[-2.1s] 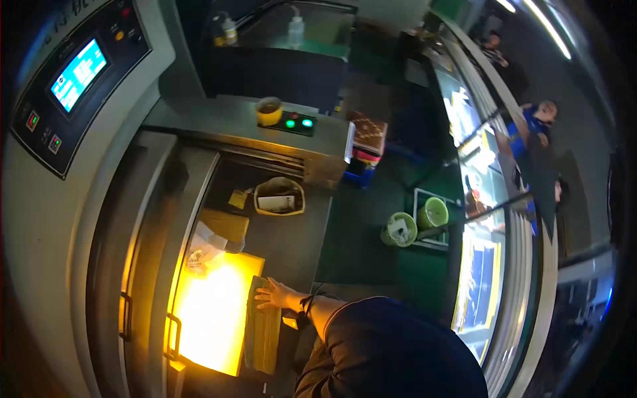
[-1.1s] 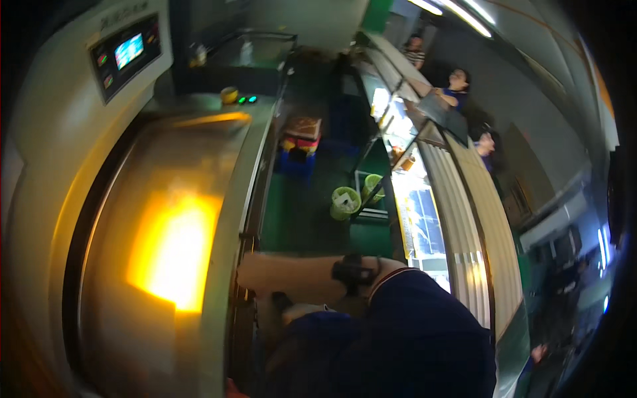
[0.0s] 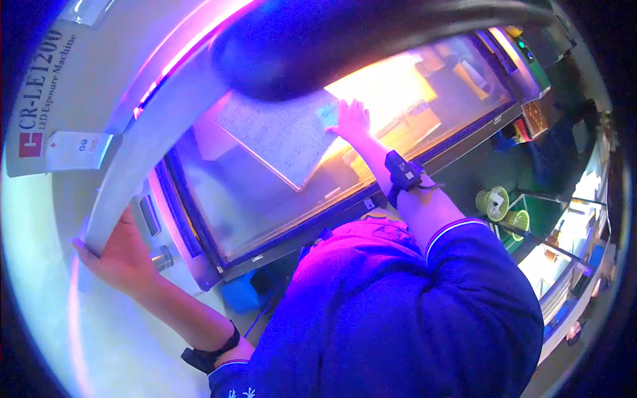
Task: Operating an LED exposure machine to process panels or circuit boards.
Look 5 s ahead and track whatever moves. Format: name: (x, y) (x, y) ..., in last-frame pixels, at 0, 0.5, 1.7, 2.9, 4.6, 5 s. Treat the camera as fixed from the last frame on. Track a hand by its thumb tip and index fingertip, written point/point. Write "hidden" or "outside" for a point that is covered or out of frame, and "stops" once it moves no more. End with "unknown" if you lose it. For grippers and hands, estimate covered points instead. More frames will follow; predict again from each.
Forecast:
lower exposure frame with clear lid and black handle: (199, 85) (254, 25) outside stops
white circuit panel: (279, 129) (356, 148) hidden hidden hidden hidden
dark patterned circuit panel: (594, 277) (594, 277) (594, 277) (594, 277) (594, 277) (588, 289)
left hand: (74, 235)/(81, 202) (125, 230)/(113, 182) (311, 258)/(313, 249) (279, 227)/(281, 221) unknown
right hand: (327, 129)/(343, 103) (389, 195)/(400, 192) (401, 293)/(399, 290) (433, 295)/(435, 288) (453, 268)/(452, 259) (570, 288)/(582, 287)

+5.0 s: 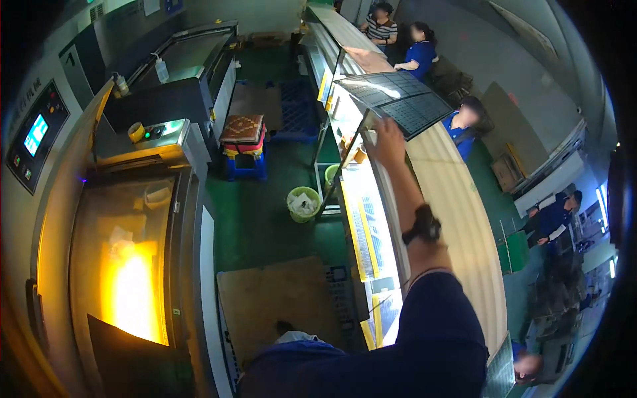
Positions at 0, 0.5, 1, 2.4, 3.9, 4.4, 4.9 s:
lower exposure frame with clear lid and black handle: (60, 229) (60, 229) (60, 229) (60, 229) (137, 323) (143, 317) (143, 317)
black backing sheet: (134, 363) (127, 364) outside (132, 376) stops
dark patterned circuit panel: (398, 101) (395, 113) (236, 204) (133, 379) stops
left hand: outside (176, 393)/outside (172, 390)/(180, 376) outside (173, 387)/(158, 383) (177, 363)/(161, 362) (183, 361)/(167, 359)
right hand: (372, 143)/(376, 122) (410, 154)/(408, 144) (349, 226)/(340, 211) (161, 360)/(154, 345) (128, 329)/(111, 304) unknown

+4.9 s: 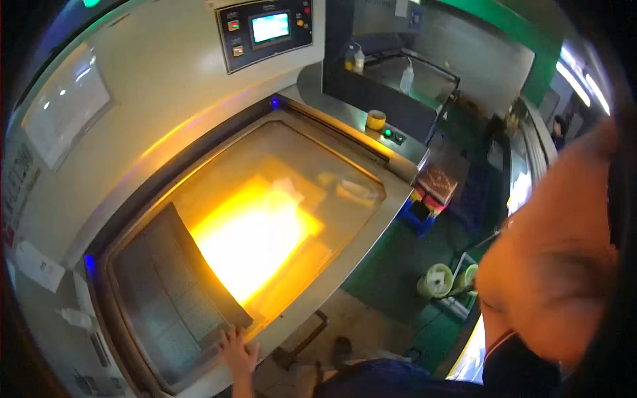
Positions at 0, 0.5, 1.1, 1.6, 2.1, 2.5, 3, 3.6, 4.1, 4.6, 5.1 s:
yellow squeegee: (282, 294) (282, 294) (324, 343) (214, 364) (153, 251) (213, 352) (209, 298) (222, 320) (282, 326) (304, 287) (304, 287)
left hand: (256, 348)/(240, 333) (264, 364)/(247, 348) (279, 367)/(259, 351) (200, 391)/(194, 374) (123, 272)/(126, 264) (166, 357)/(164, 345) (161, 311)/(156, 289) (169, 329)/(163, 305) (223, 380)/(217, 363) (265, 336)/(258, 322) (281, 318)/(271, 306)

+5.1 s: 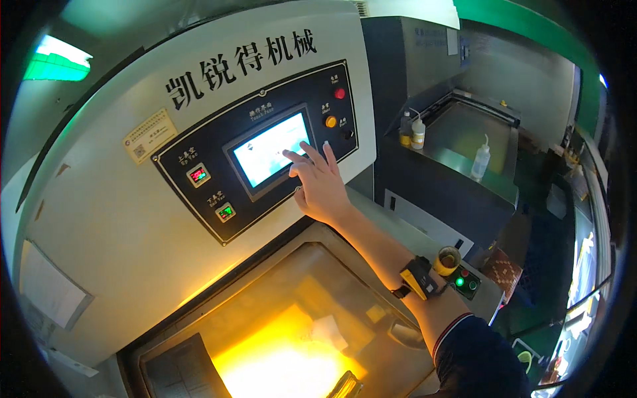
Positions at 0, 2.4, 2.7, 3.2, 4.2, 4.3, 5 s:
yellow squeegee: (343, 388) (343, 388) (343, 388) (343, 388) (343, 388) (343, 388) outside
right hand: (306, 186)/(297, 174) (309, 183)/(302, 172) (324, 185)/(320, 174) (296, 199)/(291, 190) (448, 311)/(469, 281) (448, 310)/(468, 279) outside

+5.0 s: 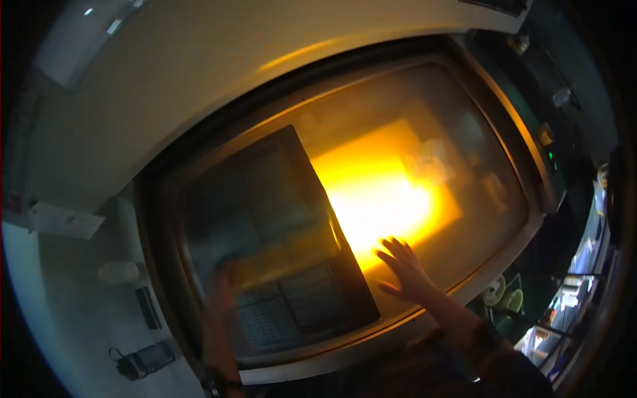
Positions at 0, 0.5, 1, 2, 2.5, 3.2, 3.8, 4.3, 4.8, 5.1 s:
upper exposure frame with clear lid and black handle: hidden hidden hidden (313, 126) (382, 148) hidden (568, 211) hidden hidden hidden
yellow squeegee: (279, 259) (257, 149) (327, 326) (392, 264) (397, 263) stops
white circuit panel: hidden hidden hidden hidden (364, 127) (395, 161) (435, 212) (519, 373) (524, 386) (524, 386)
left hand: (230, 279)/(231, 263) (207, 180)/(210, 163) (281, 333)/(274, 308) (365, 298)/(360, 274) (340, 289)/(357, 284) outside (420, 305)/(423, 272) (403, 336)/(406, 315) (411, 367)/(421, 348) outside/(440, 395)
right hand: (376, 283)/(376, 250) (293, 138)/(274, 126) (377, 309)/(353, 294) (460, 352)/(471, 330) (488, 306)/(486, 290) (435, 211)/(444, 190) (443, 243)/(451, 238) (476, 388)/(473, 384) (492, 390)/(491, 386) outside

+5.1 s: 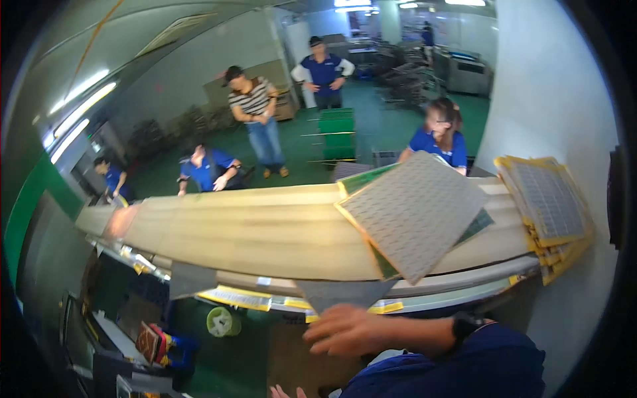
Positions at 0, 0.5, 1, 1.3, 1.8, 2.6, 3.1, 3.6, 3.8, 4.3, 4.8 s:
green circuit panel: (398, 214) (389, 199) (382, 265) (329, 282) (250, 332) hidden hidden hidden hidden hidden hidden
white circuit panel with printed pattern: (416, 212) (428, 219) (442, 251) (395, 268) (260, 376) outside outside hidden hidden hidden hidden
left hand: (298, 387)/(276, 384) (363, 208)/(355, 185) (333, 302)/(323, 295) (312, 322)/(316, 317) outside unknown
right hand: (333, 352)/(311, 340) (422, 295)/(420, 279) (469, 312)/(490, 283) (451, 316)/(459, 278) (338, 363)/(313, 333) outside outside unknown

